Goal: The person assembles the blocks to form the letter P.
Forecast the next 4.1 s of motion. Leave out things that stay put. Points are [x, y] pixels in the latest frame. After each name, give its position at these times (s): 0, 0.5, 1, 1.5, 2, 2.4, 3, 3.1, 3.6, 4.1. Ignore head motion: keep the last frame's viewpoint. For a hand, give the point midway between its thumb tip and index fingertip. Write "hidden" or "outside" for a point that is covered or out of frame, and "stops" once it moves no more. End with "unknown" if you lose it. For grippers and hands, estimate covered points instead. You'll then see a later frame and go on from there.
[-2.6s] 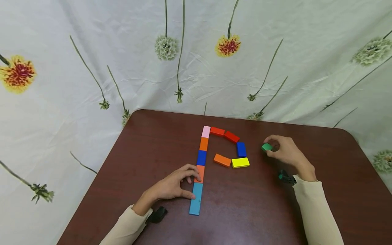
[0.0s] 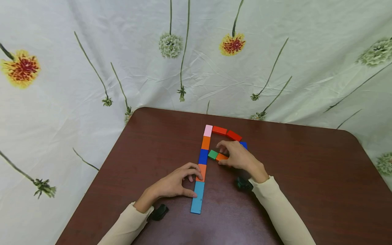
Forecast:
right hand: [209, 155] [210, 157] [210, 158] [220, 158] [228, 162] [228, 161] [236, 151] [236, 151] [237, 150] [239, 153]

